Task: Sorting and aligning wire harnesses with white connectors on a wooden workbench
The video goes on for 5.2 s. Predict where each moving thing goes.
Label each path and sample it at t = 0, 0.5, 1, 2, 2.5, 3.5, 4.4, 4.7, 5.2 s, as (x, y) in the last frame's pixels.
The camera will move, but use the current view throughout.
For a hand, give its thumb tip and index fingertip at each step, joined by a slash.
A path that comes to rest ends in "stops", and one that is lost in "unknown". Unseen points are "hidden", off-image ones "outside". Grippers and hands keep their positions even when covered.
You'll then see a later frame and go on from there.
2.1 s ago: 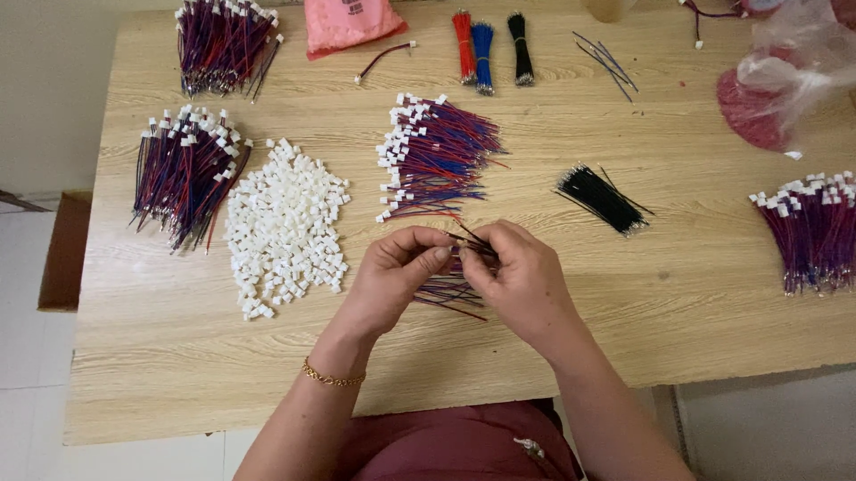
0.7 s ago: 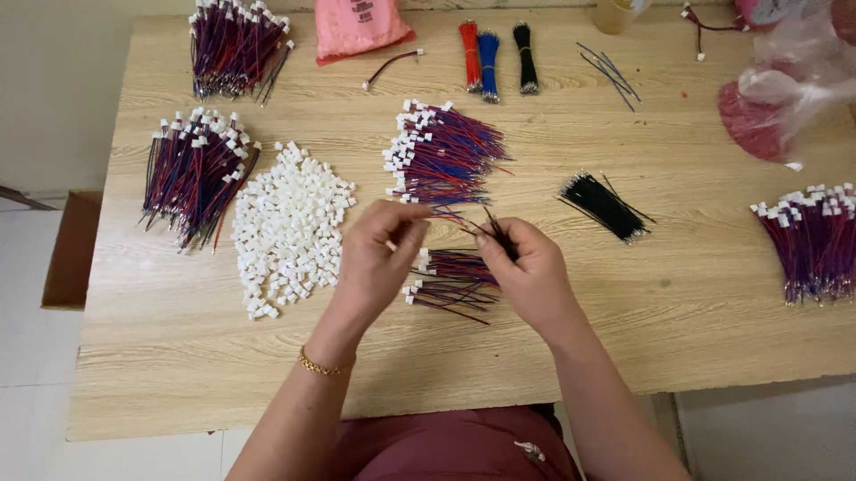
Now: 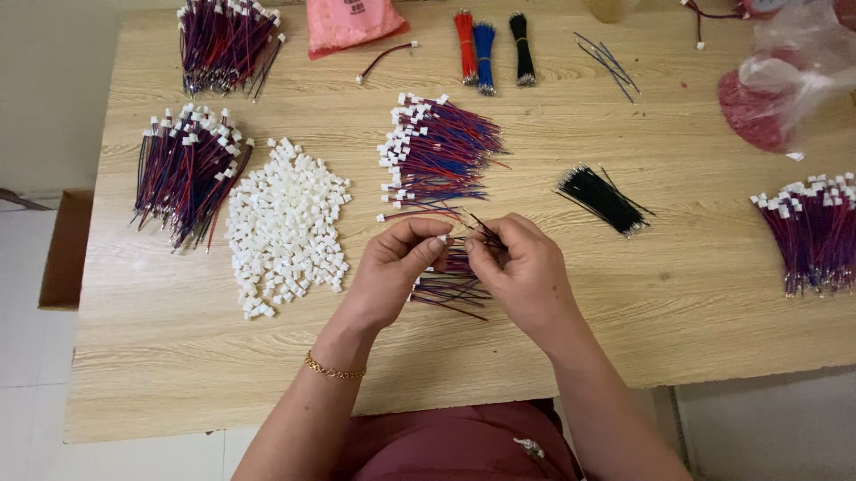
small bunch of black wires: (491, 238) (482, 243) (503, 225) (495, 242) (493, 245) (492, 251) (486, 248) (483, 252) (477, 250)
wire harness with white connector: (420, 212) (420, 212) (420, 212) (457, 232) (472, 237) (474, 245) (474, 245) (472, 244) (457, 233)
right hand: (472, 241)/(473, 236) (466, 245)/(471, 240) (492, 223)/(479, 227) (472, 244)/(472, 240) (468, 247)/(470, 240) (467, 247)/(471, 244) (462, 249)/(470, 244) (465, 250)/(464, 247) (457, 248)/(459, 245)

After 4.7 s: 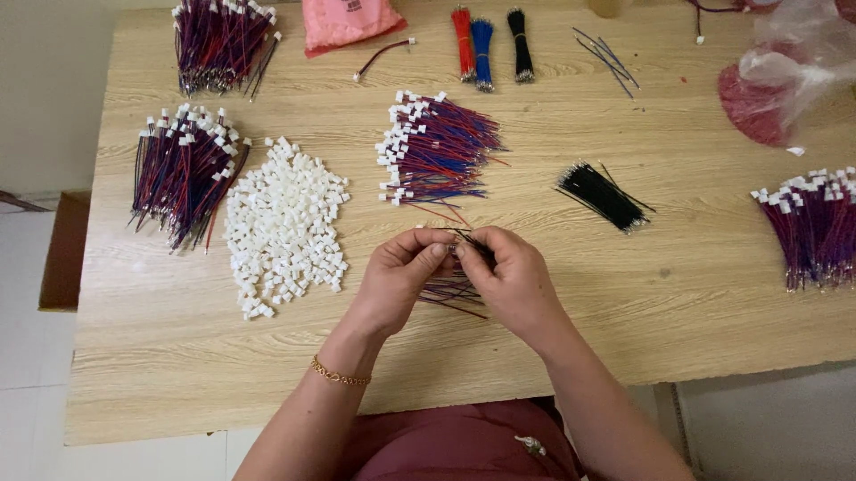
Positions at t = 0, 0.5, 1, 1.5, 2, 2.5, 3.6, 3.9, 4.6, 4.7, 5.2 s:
small bunch of black wires: (481, 250) (475, 248) (534, 204) (500, 208) (500, 213) (501, 225) (493, 237) (496, 241) (489, 240) (490, 241) (478, 240)
wire harness with white connector: (471, 242) (455, 231) (458, 228) (458, 228) (458, 228) hidden hidden hidden hidden hidden hidden
wire harness with white connector: hidden hidden hidden hidden (439, 148) (442, 208) (465, 219) (469, 225) (475, 234) (476, 234) (469, 234)
left hand: (440, 244)/(447, 239) (446, 247)/(453, 238) (414, 212)/(421, 200) (402, 149)/(400, 140) (398, 150)/(399, 143) (408, 204)/(417, 197) (450, 230)/(453, 222) (439, 229)/(448, 218) (443, 236)/(444, 221) (445, 236)/(445, 223) (451, 240)/(451, 230)
right hand: (463, 248)/(462, 245) (455, 246)/(457, 243) (520, 206)/(505, 207) (496, 215)/(491, 208) (492, 215)/(486, 215) (477, 226)/(478, 224) (471, 236)/(469, 238) (470, 242)/(474, 239) (469, 243)/(474, 238) (470, 241)/(476, 234) (463, 238)/(466, 237)

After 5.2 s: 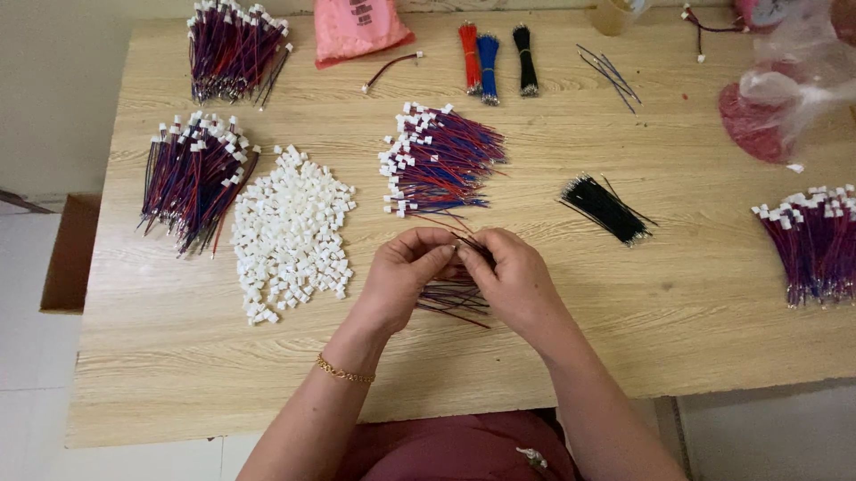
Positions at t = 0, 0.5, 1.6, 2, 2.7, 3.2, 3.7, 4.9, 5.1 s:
small bunch of black wires: (480, 250) (506, 224) (495, 240) (497, 252) (491, 252) (474, 256) (473, 237) (497, 252) (495, 254)
wire harness with white connector: hidden (437, 178) (455, 226) (474, 238) (476, 243) (459, 240) (455, 237) hidden hidden
wire harness with white connector: hidden hidden hidden hidden hidden hidden (436, 217) (471, 239) (471, 240)
left hand: (453, 249)/(453, 239) (402, 182)/(403, 167) (430, 228)/(440, 219) (445, 245)/(451, 233) (451, 252)/(456, 239) (449, 261)/(454, 251) (406, 209)/(403, 194) (452, 240)/(456, 235) (446, 240)/(455, 233)
right hand: (466, 248)/(469, 246) (496, 229)/(497, 214) (474, 239)/(477, 234) (476, 249)/(477, 247) (472, 251)/(474, 252) (461, 255)/(462, 257) (468, 244)/(472, 244) stops

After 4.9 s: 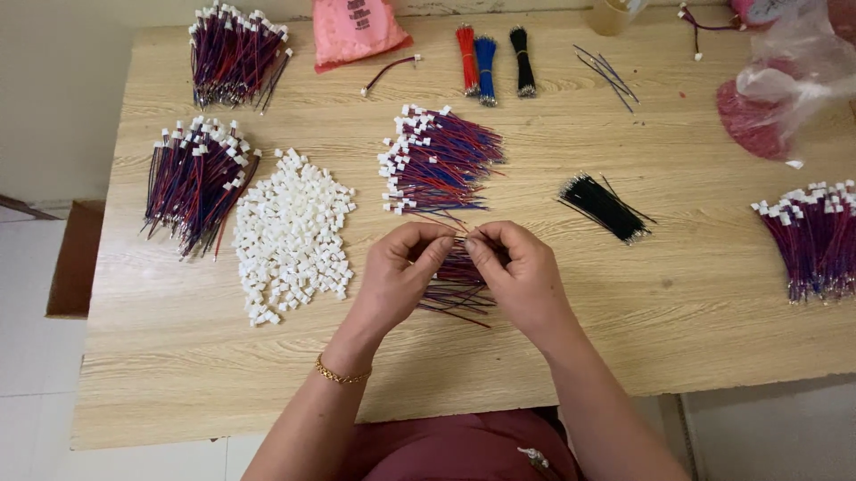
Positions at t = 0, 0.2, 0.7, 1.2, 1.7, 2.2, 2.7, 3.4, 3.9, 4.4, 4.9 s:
small bunch of black wires: (494, 247) (493, 249) (491, 251) (490, 251) (486, 252) (471, 244) (487, 236) (489, 246) stops
wire harness with white connector: hidden hidden hidden hidden hidden (442, 216) (445, 221) (468, 236) (472, 240) stops
left hand: (449, 236)/(453, 231) (444, 236)/(453, 229) (437, 238)/(450, 233) (439, 240)/(452, 234) (449, 248)/(460, 242) (415, 217)/(415, 206) (415, 209)/(417, 203) (438, 236)/(444, 226) (439, 241)/(446, 231) stops
right hand: (470, 243)/(470, 238) (469, 242)/(468, 239) (469, 243)/(470, 242) (470, 246)/(475, 248) (467, 250)/(471, 250) (471, 253)/(467, 251) (487, 237)/(492, 238) (471, 241)/(472, 238) (468, 245)/(473, 244) (469, 248)/(474, 246) (468, 249)/(473, 251)

